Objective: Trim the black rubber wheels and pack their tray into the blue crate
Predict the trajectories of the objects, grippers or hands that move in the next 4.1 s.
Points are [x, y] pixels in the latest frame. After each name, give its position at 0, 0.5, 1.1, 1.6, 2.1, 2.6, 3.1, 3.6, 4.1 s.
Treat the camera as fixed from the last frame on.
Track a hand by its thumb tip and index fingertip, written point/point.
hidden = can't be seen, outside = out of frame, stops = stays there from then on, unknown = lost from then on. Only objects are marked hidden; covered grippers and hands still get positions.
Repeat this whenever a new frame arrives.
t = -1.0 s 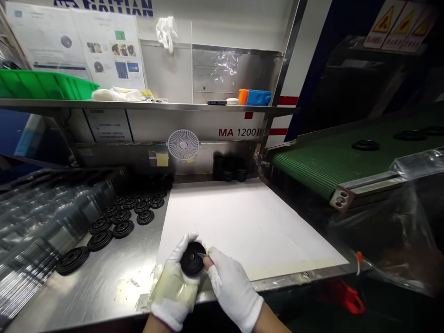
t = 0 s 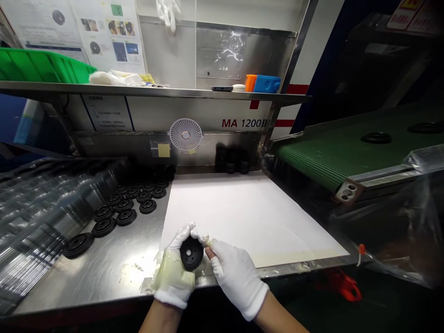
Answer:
metal utility knife: [206, 245] [209, 250] [205, 264] [204, 261] [208, 246] [207, 247] [205, 268] [209, 255] [206, 258]
right hand: [209, 248]/[210, 255] [211, 254]/[214, 266] [211, 262]/[213, 275] [208, 262]/[210, 274] [212, 250]/[213, 258] [211, 253]/[213, 259] [209, 266]/[212, 278] [212, 259]/[212, 269] [209, 261]/[208, 270]

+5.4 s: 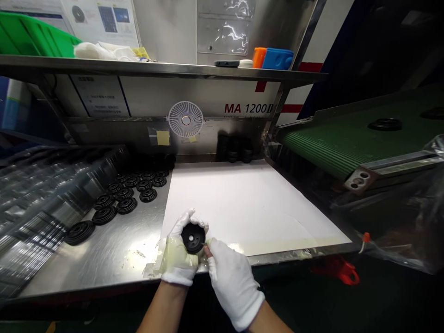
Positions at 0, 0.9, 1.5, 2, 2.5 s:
metal utility knife: [205, 244] [207, 248] [206, 249] [203, 252] [202, 256]
right hand: [209, 251]/[207, 255] [212, 252]/[208, 258] [212, 252]/[209, 259] [208, 257]/[206, 265] [208, 257]/[207, 269]

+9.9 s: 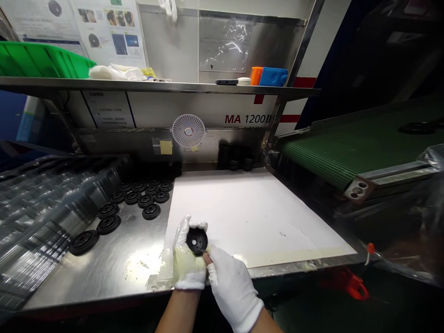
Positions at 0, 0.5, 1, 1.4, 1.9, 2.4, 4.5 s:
black rubber wheel: [196, 241] [197, 243] [198, 245] [199, 247] [200, 246] [201, 246] [218, 254]
metal utility knife: [205, 252] [207, 252] [208, 254] [211, 253] [214, 251] [215, 252] [298, 267]
right hand: [209, 255]/[209, 263] [210, 256]/[210, 265] [212, 258]/[211, 266] [216, 257]/[214, 264] [217, 256]/[217, 264] [219, 256]/[217, 264] [281, 265]/[272, 251]

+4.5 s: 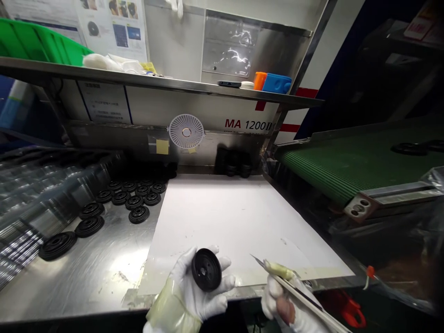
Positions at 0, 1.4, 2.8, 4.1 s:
black rubber wheel: [206, 269] [190, 301] [192, 306] [195, 294]
metal utility knife: [295, 292] [246, 284] [245, 289] [254, 294]
left hand: [200, 249]/[215, 248] [189, 261]/[207, 284] [189, 266]/[210, 317] [212, 298]/[209, 280]
right hand: [276, 289]/[266, 270] [208, 283]/[211, 309] [207, 289]/outside [228, 285]/[242, 317]

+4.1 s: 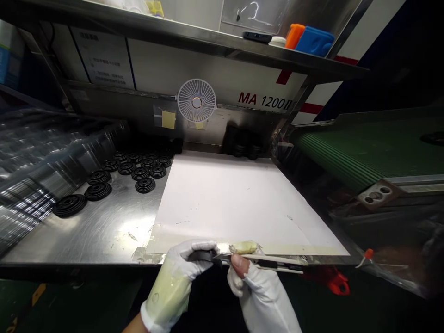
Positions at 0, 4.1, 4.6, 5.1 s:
black rubber wheel: [202, 256] [77, 213] [62, 226] [44, 231]
metal utility knife: [262, 262] [243, 199] stops
left hand: [217, 261]/[215, 247] [90, 210]/[84, 196] [78, 215]/[76, 201] [137, 223]/[159, 213]

